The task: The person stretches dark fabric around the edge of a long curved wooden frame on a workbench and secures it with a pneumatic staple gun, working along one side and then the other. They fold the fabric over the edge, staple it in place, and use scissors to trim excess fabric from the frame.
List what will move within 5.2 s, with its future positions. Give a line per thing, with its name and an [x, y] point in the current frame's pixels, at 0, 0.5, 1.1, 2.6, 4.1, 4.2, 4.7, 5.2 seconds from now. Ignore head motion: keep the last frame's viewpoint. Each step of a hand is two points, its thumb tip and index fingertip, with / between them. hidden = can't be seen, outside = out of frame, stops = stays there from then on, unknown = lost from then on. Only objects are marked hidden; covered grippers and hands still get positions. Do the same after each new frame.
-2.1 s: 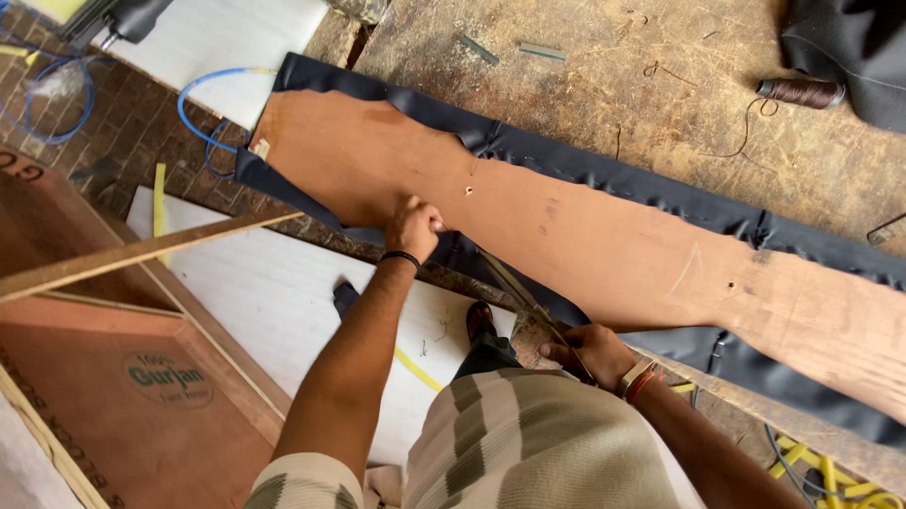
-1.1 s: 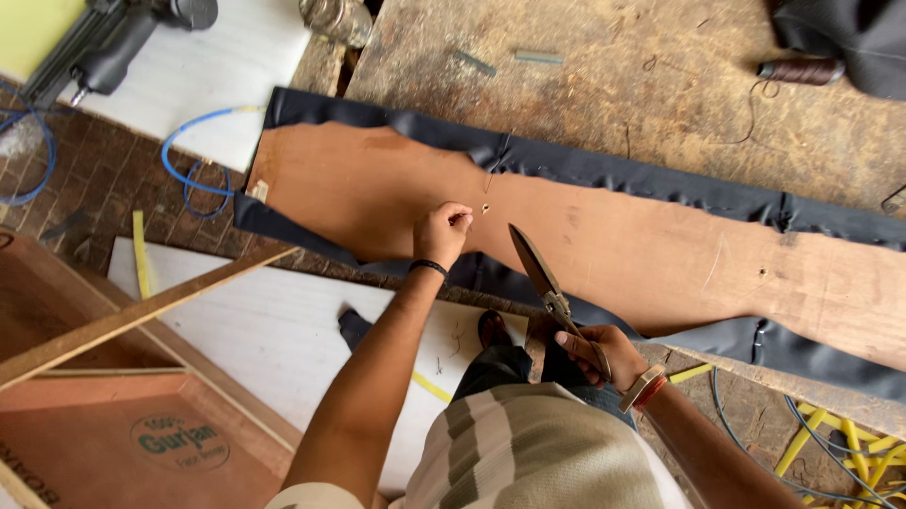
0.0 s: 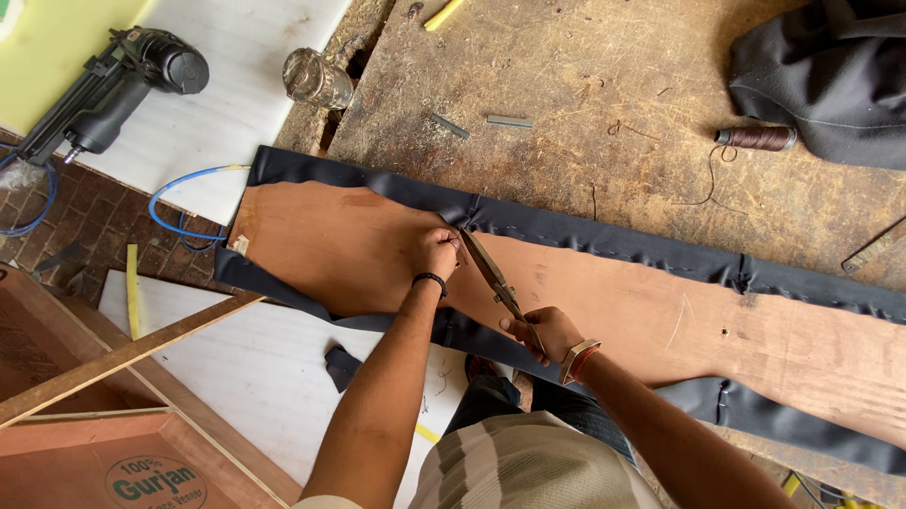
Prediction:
large metal scissors: [505, 294] [618, 345] outside outside outside outside outside outside
long wooden panel wrapped in dark fabric: [723, 328] [723, 328] [723, 328] [723, 328] [723, 328] [723, 328] [723, 328] [845, 371]
left hand: [460, 236]/[461, 236] [538, 287]/[537, 289] [704, 367]/[702, 370] outside outside [885, 302]/[859, 296] [858, 196]/[880, 169] outside
right hand: [500, 321]/[524, 345] [591, 372]/[592, 397] outside outside outside outside outside outside

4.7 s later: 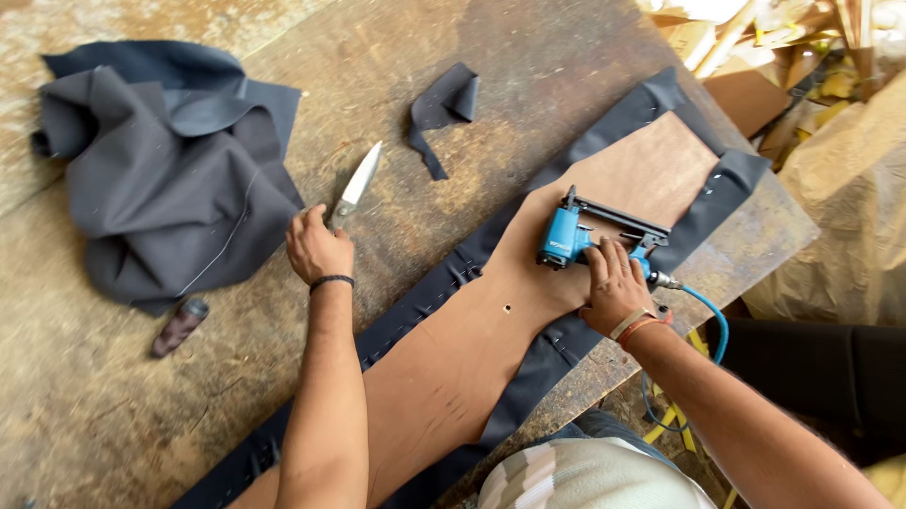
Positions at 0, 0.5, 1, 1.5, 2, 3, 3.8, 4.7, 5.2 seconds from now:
blue pneumatic staple gun: [595, 240] [616, 246] [671, 233] [672, 243] [672, 243] [656, 235] [749, 162] [707, 235] [707, 235]
long wooden panel wrapped in dark fabric: [389, 403] [451, 349] [510, 303] [572, 285] [607, 263] [558, 298] [551, 319] [555, 331] [529, 308]
left hand: [337, 224]/[318, 205] [476, 278]/[447, 245] [536, 302]/[509, 223] [659, 246]/[643, 173] [764, 122]/[766, 57] [644, 146]/[683, 62] [631, 149]/[673, 58] [719, 171]/[707, 98] [656, 166]/[645, 113]
right hand: [584, 311]/[590, 248] [618, 276]/[611, 250] [649, 246]/[656, 224] [737, 110]/[705, 111] [737, 125]/[714, 120] [630, 250]/[633, 211] [714, 182]/[711, 154] [684, 186]/[654, 183] [665, 155]/[636, 160]

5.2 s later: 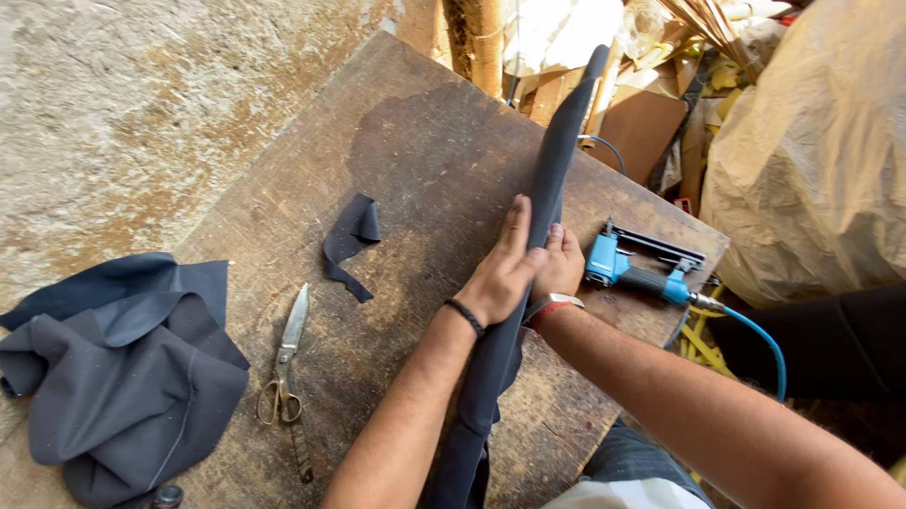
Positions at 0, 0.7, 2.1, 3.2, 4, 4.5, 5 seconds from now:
blue pneumatic staple gun: [637, 269] [637, 269] [556, 266] [640, 284] [640, 284] [609, 278] [620, 217]
long wooden panel wrapped in dark fabric: [474, 403] [462, 419] [453, 445] [477, 420] [477, 396] [476, 396] [476, 384]
left hand: [538, 242]/[519, 195] [503, 268]/[490, 195] [490, 281]/[475, 198] [541, 268]/[523, 224] [517, 248]/[503, 178] [500, 253]/[493, 180] [501, 251]/[491, 181]
right hand: [558, 217]/[539, 226] [556, 284]/[568, 276] [549, 291]/[559, 277] [583, 203]/[562, 210] [545, 275]/[562, 263] [599, 304]/[599, 250] [597, 239]/[596, 222]

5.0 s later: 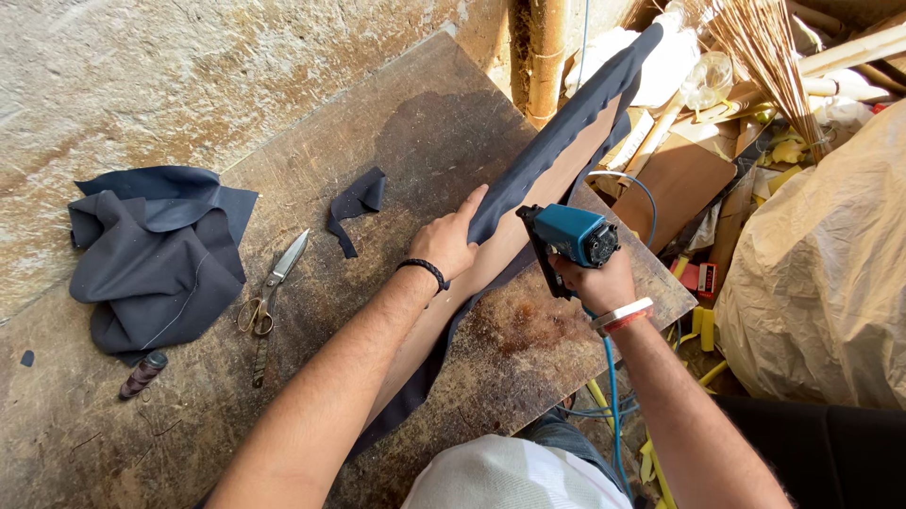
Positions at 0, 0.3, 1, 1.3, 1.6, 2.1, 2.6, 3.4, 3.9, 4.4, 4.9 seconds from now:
blue pneumatic staple gun: [569, 243] [562, 227] [550, 240] [542, 247] [534, 256] [509, 290] [508, 304] [563, 300] stops
long wooden panel wrapped in dark fabric: [411, 353] [411, 356] [408, 352] [409, 353] [406, 353] [393, 375] [392, 378] [353, 407] [346, 428] [345, 419] [276, 491]
left hand: [471, 247]/[479, 183] [471, 248]/[480, 184] [467, 248]/[477, 181] [467, 249]/[479, 182] [461, 248]/[478, 181] [483, 219]/[481, 188] [485, 219]/[481, 189] [430, 337]/[408, 303] [318, 463]/[276, 447] [308, 469]/[278, 440] outside
right hand: [554, 260]/[560, 246] [547, 247]/[557, 233] [537, 256]/[542, 235] [530, 264]/[541, 255] [521, 278]/[525, 264] [499, 306]/[506, 292] [495, 324]/[514, 322] [504, 288]/[495, 266] [446, 319]/[421, 308] [367, 403]/[349, 367] [325, 448]/[330, 410]

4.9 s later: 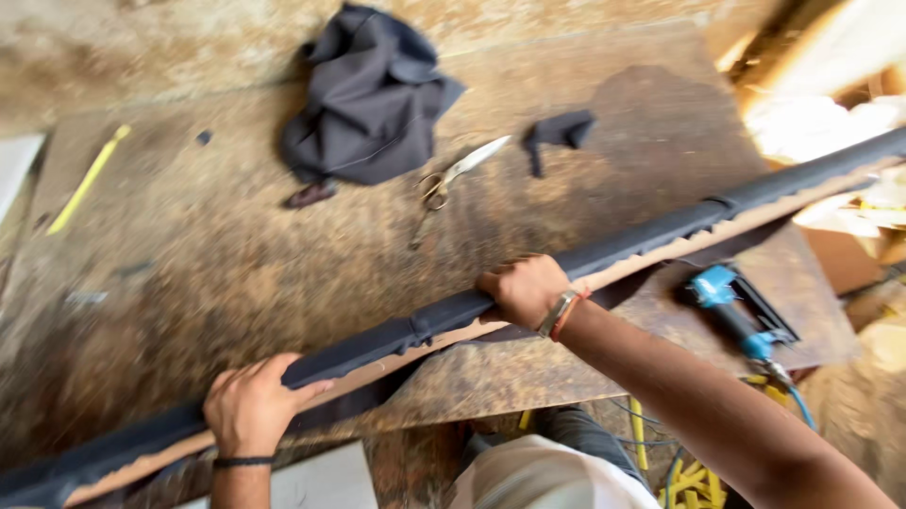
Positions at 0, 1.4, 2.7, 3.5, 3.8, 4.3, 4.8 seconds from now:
blue pneumatic staple gun: [738, 308] [725, 309] [451, 338] [451, 338] [451, 338] [451, 338] [449, 320]
long wooden panel wrapped in dark fabric: [420, 338] [598, 155] [529, 191] [467, 223] [469, 220] [489, 209] [530, 182]
left hand: [330, 384]/[297, 361] [403, 263]/[371, 246] [303, 341]/[314, 291] [335, 319]/[379, 291] [384, 315]/[409, 263] [338, 299]/[367, 238] [330, 295]/[352, 234]
right hand: [482, 321]/[493, 292] [671, 315]/[718, 278] [379, 342]/[374, 337] [424, 310]/[415, 302] [416, 302]/[402, 295] [378, 290]/[389, 302] [450, 343]/[473, 315]

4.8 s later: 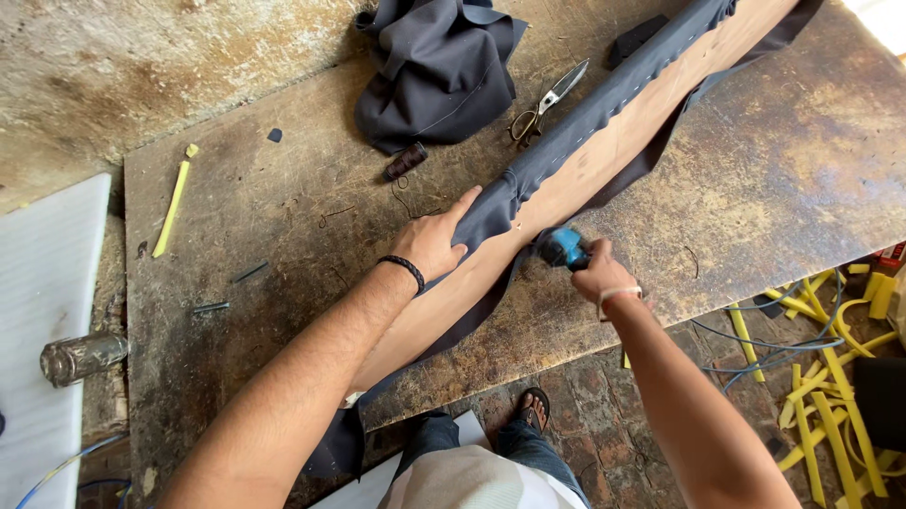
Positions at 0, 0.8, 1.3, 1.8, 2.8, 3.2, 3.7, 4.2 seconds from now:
blue pneumatic staple gun: [578, 254] [529, 265] [559, 268] [617, 283] [617, 283] [617, 283] [617, 283] [593, 277]
long wooden panel wrapped in dark fabric: [679, 71] [666, 82] [659, 92] [663, 91] [548, 212] [559, 188] [605, 137] [659, 94]
left hand: [465, 249]/[479, 181] [460, 255]/[468, 187] [457, 261]/[469, 188] [486, 261]/[499, 203] [415, 353]/[435, 303] [488, 280]/[498, 228] [424, 306]/[443, 240] [413, 300]/[435, 234]
right hand: [578, 279]/[590, 249] [527, 293]/[534, 293] [553, 292]/[566, 278] [482, 290]/[463, 306] [519, 314]/[503, 309] [492, 300]/[484, 299] [488, 294]/[500, 291] [580, 288]/[602, 259]

